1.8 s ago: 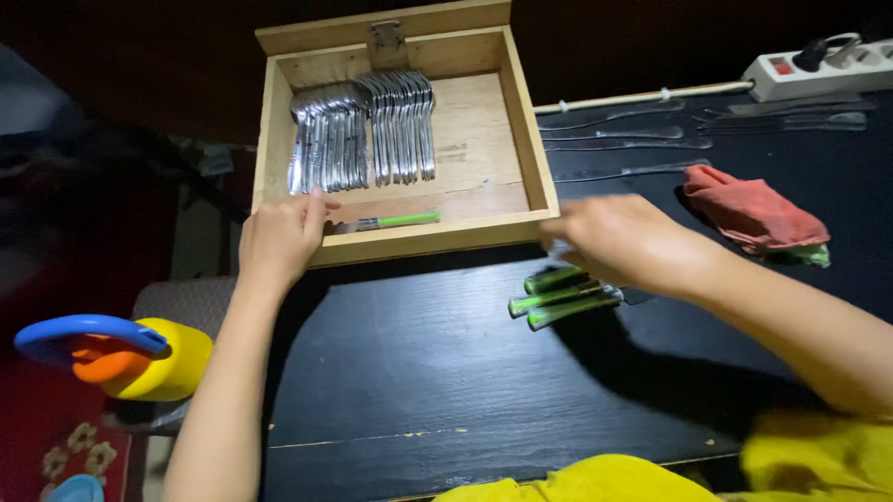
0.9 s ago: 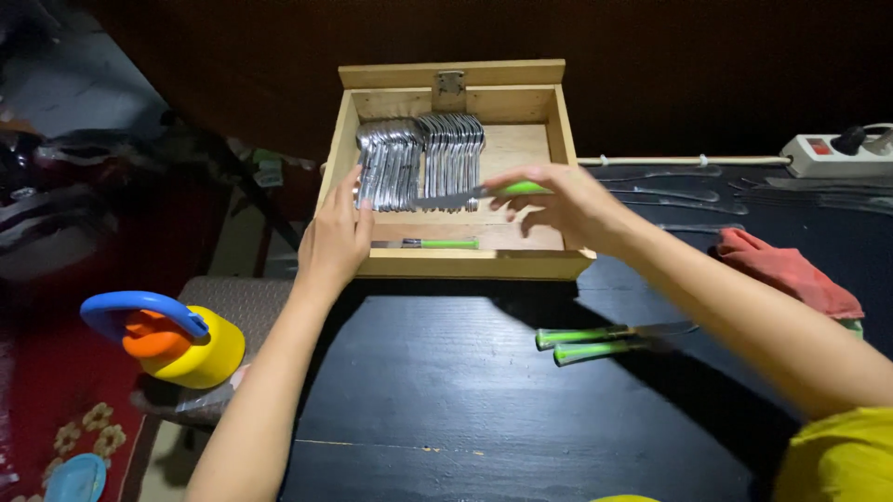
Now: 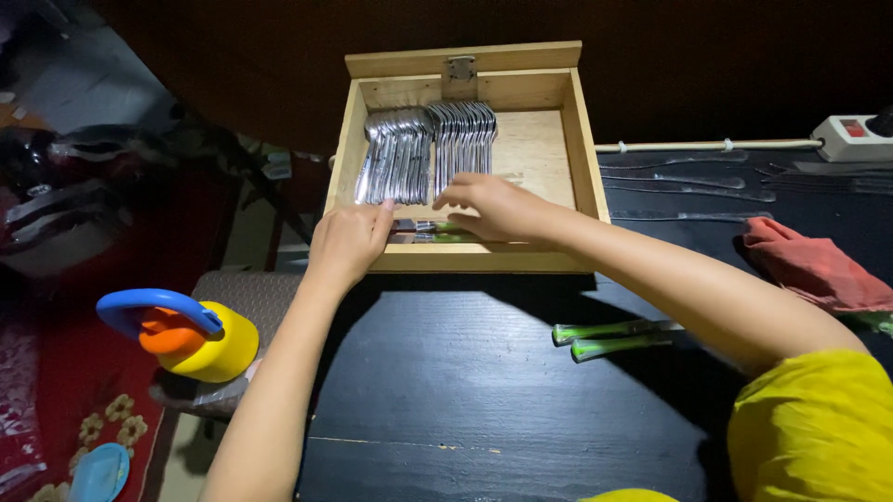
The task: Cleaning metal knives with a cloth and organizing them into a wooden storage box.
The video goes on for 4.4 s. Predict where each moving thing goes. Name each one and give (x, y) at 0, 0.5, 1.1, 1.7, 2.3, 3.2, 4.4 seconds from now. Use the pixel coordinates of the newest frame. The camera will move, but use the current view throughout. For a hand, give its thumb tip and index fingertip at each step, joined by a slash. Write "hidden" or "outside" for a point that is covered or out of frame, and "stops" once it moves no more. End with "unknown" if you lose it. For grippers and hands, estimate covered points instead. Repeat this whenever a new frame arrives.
green-handled knife: (621, 329) (577, 328) (652, 214) (439, 186) (431, 209) stops
green-handled knife: (631, 343) (631, 343) (631, 343) (631, 343) (631, 343) (598, 330) (446, 223)
left hand: (391, 207)/(376, 236) (393, 204)/(376, 238) (375, 199)/(369, 167) (371, 204)/(372, 161) (369, 209)/(375, 170) (371, 210)/(369, 168) (399, 202)/(386, 233)
right hand: (456, 217)/(443, 208) (587, 346)/(587, 320) (693, 219)/(687, 184) (464, 182)/(468, 167) (472, 207)/(468, 193) (631, 348)/(618, 329) (465, 238)/(451, 233)

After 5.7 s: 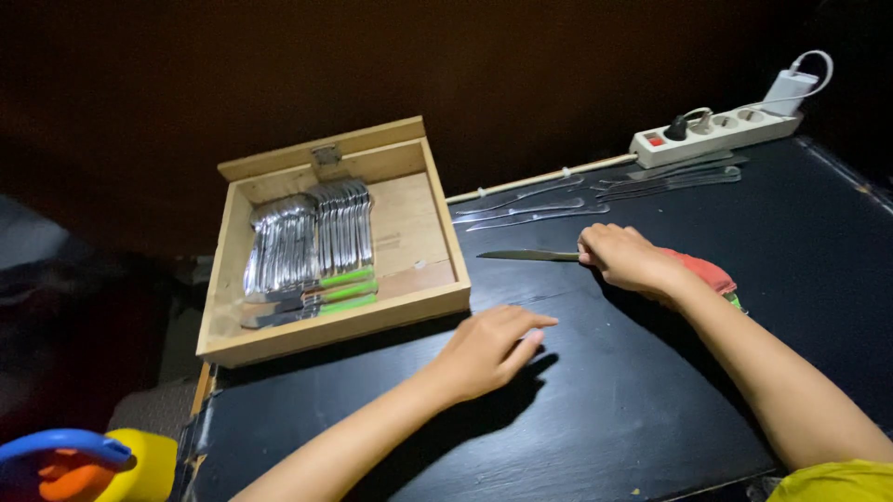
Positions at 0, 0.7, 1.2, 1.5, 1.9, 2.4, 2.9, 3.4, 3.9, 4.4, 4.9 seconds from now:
red and green cloth: (702, 273) (616, 280) (604, 207) (602, 224) (637, 213) (592, 223) (628, 209) (667, 189) (599, 223) (573, 237) (756, 168)
steel table knife: (551, 257) (547, 199) (593, 164) (588, 190) (584, 208) (603, 215) (616, 235) (631, 238) (609, 231) (599, 222) (611, 229)
left hand: (538, 337)/(549, 323) (541, 259)/(559, 264) (552, 265)/(560, 294) (549, 267)/(556, 290) (554, 263)/(558, 295) (565, 271)/(561, 306) (574, 278)/(580, 303) (583, 276)/(585, 301) (583, 277)/(588, 299) (566, 278)/(562, 308) (571, 276)/(574, 302)
right hand: (583, 262)/(591, 257) (596, 293)/(607, 224) (633, 199)/(583, 195) (668, 201)/(595, 191) (672, 193)/(633, 192) (615, 238)/(584, 216) (649, 205)/(635, 206) (652, 199)/(644, 197) (647, 198)/(644, 197) (586, 226)/(579, 238) (779, 180)/(774, 170)

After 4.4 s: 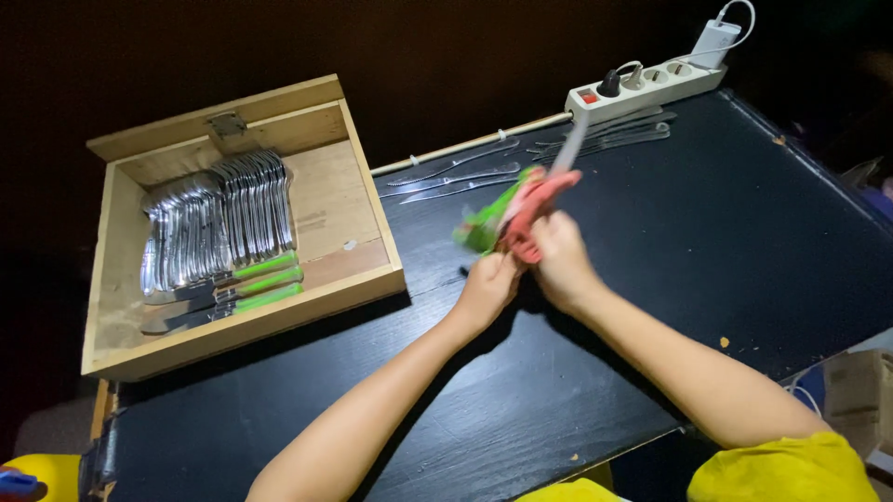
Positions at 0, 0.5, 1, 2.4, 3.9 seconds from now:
red and green cloth: (518, 213) (696, 129) (547, 227) (567, 232) (571, 217)
steel table knife: (544, 195) (555, 202) (565, 164) (426, 193) (530, 307)
steel table knife: (460, 190) (460, 190) (460, 190) (460, 190) (480, 192)
left hand: (515, 255)/(514, 287) (518, 253)/(523, 280) (511, 242)/(508, 228) (362, 168)/(383, 149) (488, 231)/(513, 233)
right hand: (528, 201)/(522, 214) (716, 140)/(712, 129) (551, 195)/(542, 194) (550, 204)/(547, 225) (577, 176)/(571, 162)

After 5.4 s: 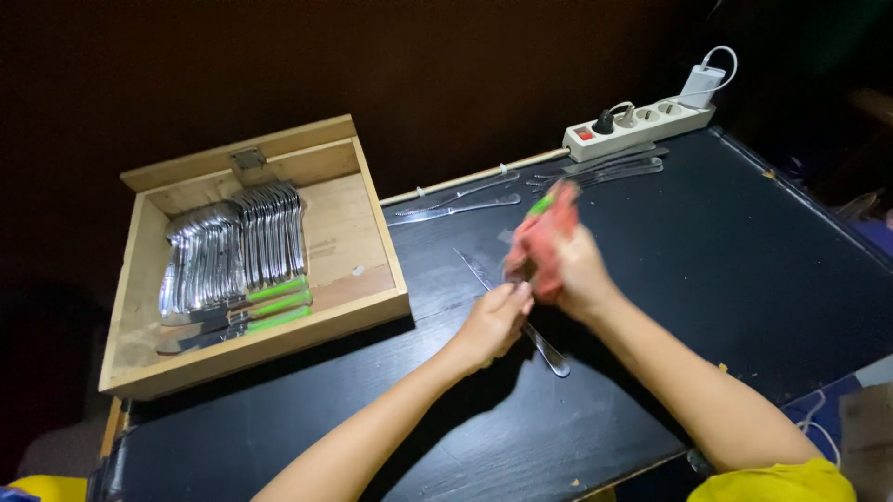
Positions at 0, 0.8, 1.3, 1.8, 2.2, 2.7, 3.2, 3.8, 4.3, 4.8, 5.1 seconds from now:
red and green cloth: (543, 240) (651, 182) (553, 262) (534, 296) (549, 305) (576, 347) (556, 333) (547, 281) (560, 250) (560, 235) (534, 236)
steel table knife: (522, 276) (545, 250) (533, 269) (506, 226) (552, 205) (462, 247) (449, 204) (502, 241) (531, 260) (497, 260) (481, 281)
steel table knife: (452, 211) (452, 211) (452, 211) (452, 211) (452, 211) (452, 211) (452, 211) (452, 211) (452, 211) (452, 211) (428, 220)
left hand: (521, 286)/(525, 311) (525, 296)/(528, 320) (542, 284)/(542, 311) (498, 288)/(504, 248) (517, 274)/(526, 239) (435, 203)/(474, 186) (435, 198)/(447, 163) (491, 253)/(504, 260) (525, 278)/(524, 286) (488, 276)/(490, 261) (484, 290)/(473, 258)
right hand: (522, 225)/(522, 219) (652, 208)/(663, 193) (544, 206)/(533, 231) (539, 219)/(516, 203) (548, 223)/(530, 242) (496, 279)/(519, 309) (506, 250)/(514, 286) (575, 207)/(545, 219) (573, 195)/(558, 204) (579, 195)/(561, 167) (500, 212)/(500, 205)

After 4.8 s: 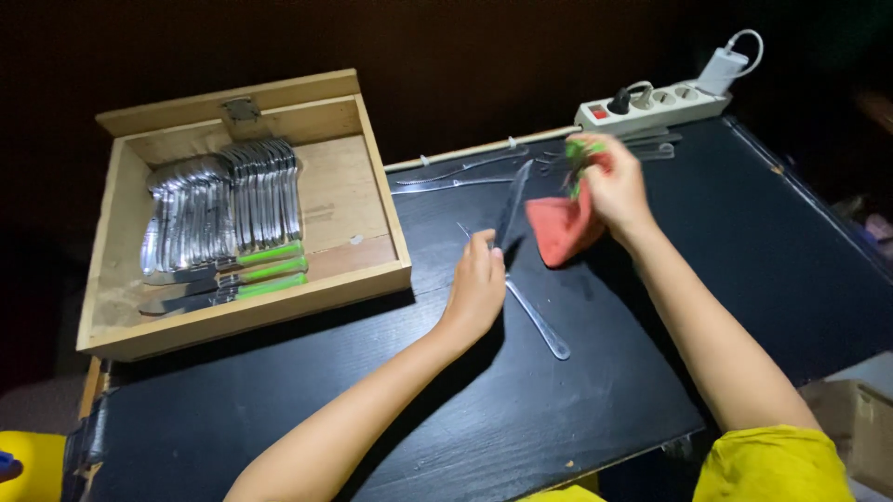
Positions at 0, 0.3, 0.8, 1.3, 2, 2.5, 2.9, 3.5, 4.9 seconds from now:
red and green cloth: (567, 216) (536, 216) (582, 239) (532, 251) (544, 218) (563, 223) (521, 229) (565, 203) (507, 300)
steel table knife: (502, 237) (479, 259) (456, 314) (450, 259) stops
steel table knife: (453, 184) (446, 188) (493, 216) (510, 212) (487, 192) (553, 209) (527, 203) (537, 232) (516, 208)
left hand: (492, 253)/(495, 238) (486, 267)/(477, 234) (473, 276)/(463, 243) (525, 243)/(525, 231) (487, 233)/(501, 235) (530, 266)/(540, 285) (505, 255)/(513, 274) (521, 263)/(515, 286) (486, 201)/(508, 192)
right hand: (590, 176)/(575, 145) (504, 189)/(504, 181) (544, 235)/(546, 217) (517, 274)/(526, 242) (553, 226)/(528, 202) (549, 195)/(550, 191) (507, 203)/(511, 196) (556, 182)/(557, 177) (481, 251)/(486, 271)

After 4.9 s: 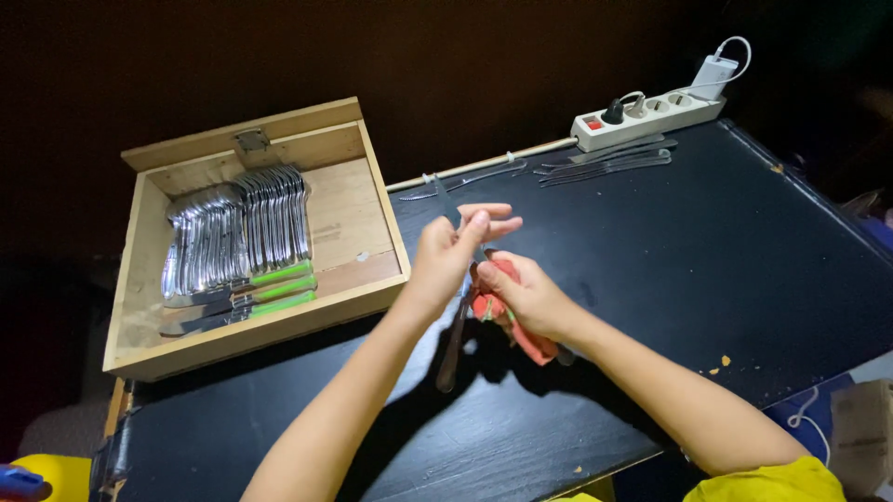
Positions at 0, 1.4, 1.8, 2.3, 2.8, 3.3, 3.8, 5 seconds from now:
red and green cloth: (508, 310) (524, 175) (534, 150) (527, 240) (552, 219) (557, 219) (544, 236) (535, 298)
steel table knife: (466, 181) (445, 192) (466, 165) (514, 168) (548, 200) (552, 203) (557, 195) (455, 220)
left hand: (481, 214)/(503, 204) (463, 255)/(450, 248) (470, 259)/(453, 247) (495, 255)/(507, 263) (512, 262)/(515, 291) (518, 267)/(520, 295) (519, 264)/(525, 291) (441, 189)/(470, 188)
right hand: (480, 262)/(485, 282) (468, 181)/(461, 169) (468, 170)/(468, 159) (523, 188)/(514, 210) (565, 169)/(552, 172) (576, 165)/(560, 170) (554, 180)/(546, 187) (486, 242)/(503, 279)

